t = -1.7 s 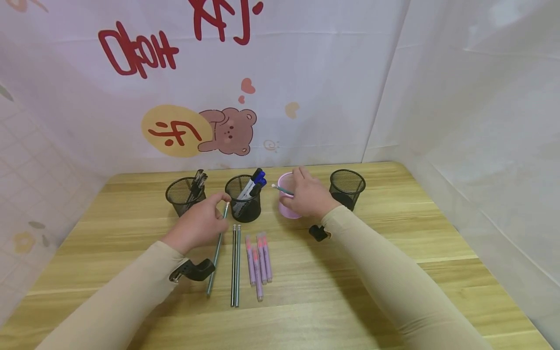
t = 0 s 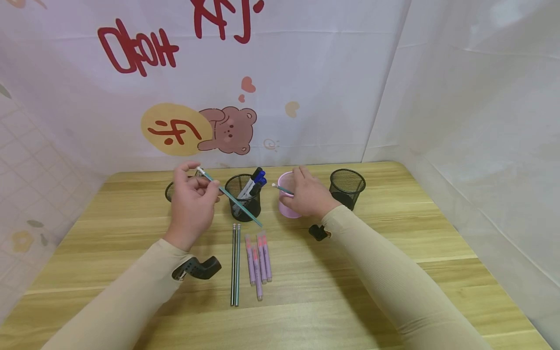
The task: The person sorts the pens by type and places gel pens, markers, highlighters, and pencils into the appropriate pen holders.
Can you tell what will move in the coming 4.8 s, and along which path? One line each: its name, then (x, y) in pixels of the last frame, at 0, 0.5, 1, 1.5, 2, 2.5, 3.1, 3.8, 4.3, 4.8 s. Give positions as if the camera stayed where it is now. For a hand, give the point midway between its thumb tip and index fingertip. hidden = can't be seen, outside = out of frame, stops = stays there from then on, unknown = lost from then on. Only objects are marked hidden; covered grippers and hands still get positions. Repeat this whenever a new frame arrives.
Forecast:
teal pencil with white eraser: (230, 197) (229, 185) (232, 178) (239, 176) (250, 179) (262, 183) (274, 185) (289, 192) stops
left hand: (208, 172) (202, 165) (201, 162) (209, 163) (220, 166) (234, 169) (246, 174) (254, 183) (254, 200) (239, 221)

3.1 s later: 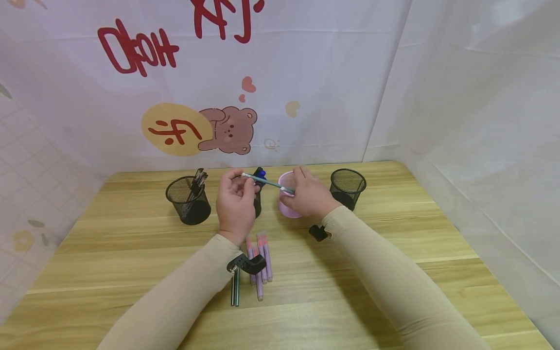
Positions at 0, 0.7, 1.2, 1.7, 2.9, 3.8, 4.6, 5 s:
teal pencil with white eraser: (275, 185) (289, 192) stops
black pencil with white eraser: (234, 274) (234, 274) (234, 274) (234, 274) (231, 265) (220, 267) (217, 266) (216, 266)
left hand: (246, 175) (254, 183) (254, 200) (239, 221) (233, 232) (230, 234) stops

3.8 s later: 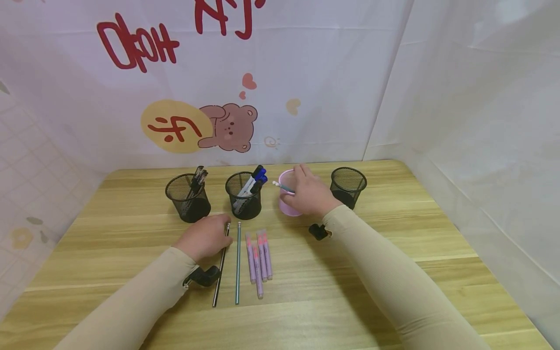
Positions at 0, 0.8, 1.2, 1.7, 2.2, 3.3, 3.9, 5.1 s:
black pencil with white eraser: (221, 264) (218, 263) (217, 264) (216, 264) (216, 263) (217, 260) (219, 259) (227, 249)
left hand: (230, 232) (228, 232) (228, 233) (228, 233) (229, 232) (231, 229) (231, 226) (233, 215)

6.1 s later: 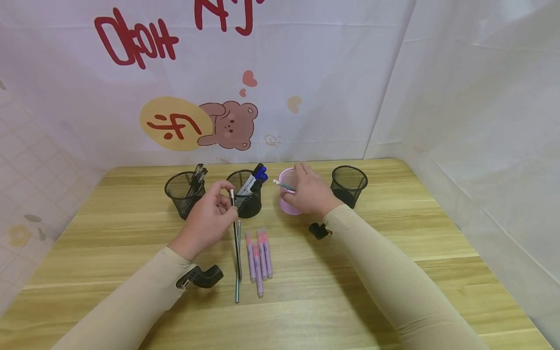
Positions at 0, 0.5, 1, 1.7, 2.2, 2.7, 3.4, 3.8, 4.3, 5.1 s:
black pencil with white eraser: (236, 234) (241, 211) (238, 183) (245, 168) (257, 174) (264, 177) (273, 181) (277, 182) (285, 185) (288, 187)
left hand: (234, 200) (221, 180) (206, 164) (211, 156) (226, 161) (234, 166) (243, 171) (249, 174) (257, 178) (257, 185)

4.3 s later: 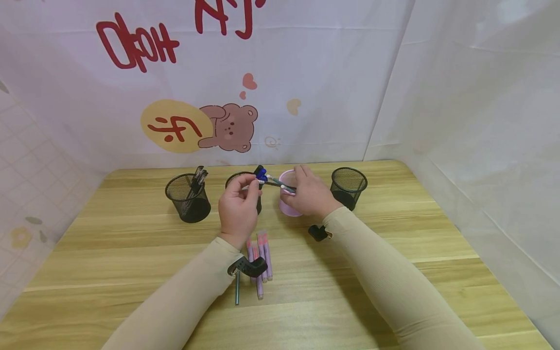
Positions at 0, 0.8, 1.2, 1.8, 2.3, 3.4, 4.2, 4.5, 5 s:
teal pencil with white eraser: (237, 274) (237, 274) (237, 274) (237, 274) (235, 264) (226, 264) (241, 241) (249, 217) (247, 183)
left hand: (257, 179) (257, 187) (253, 198) (242, 228) (241, 232) (241, 233) (244, 203) (237, 185) (220, 164)

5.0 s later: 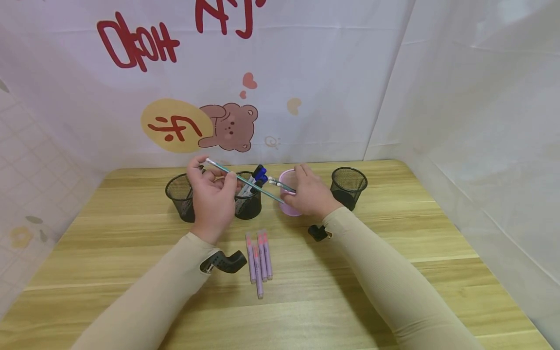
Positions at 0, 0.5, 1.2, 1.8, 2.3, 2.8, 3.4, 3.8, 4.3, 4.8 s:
teal pencil with white eraser: (247, 182) (251, 168) (272, 177) (286, 186) stops
left hand: (220, 163) (224, 156) (247, 163) (257, 170) (259, 175) (258, 210) (251, 228) (251, 234) (254, 235) (256, 239)
right hand: (289, 181) (289, 180) (289, 179) (289, 180) (289, 180) (289, 181) (292, 174) (330, 152) (350, 172) (344, 180)

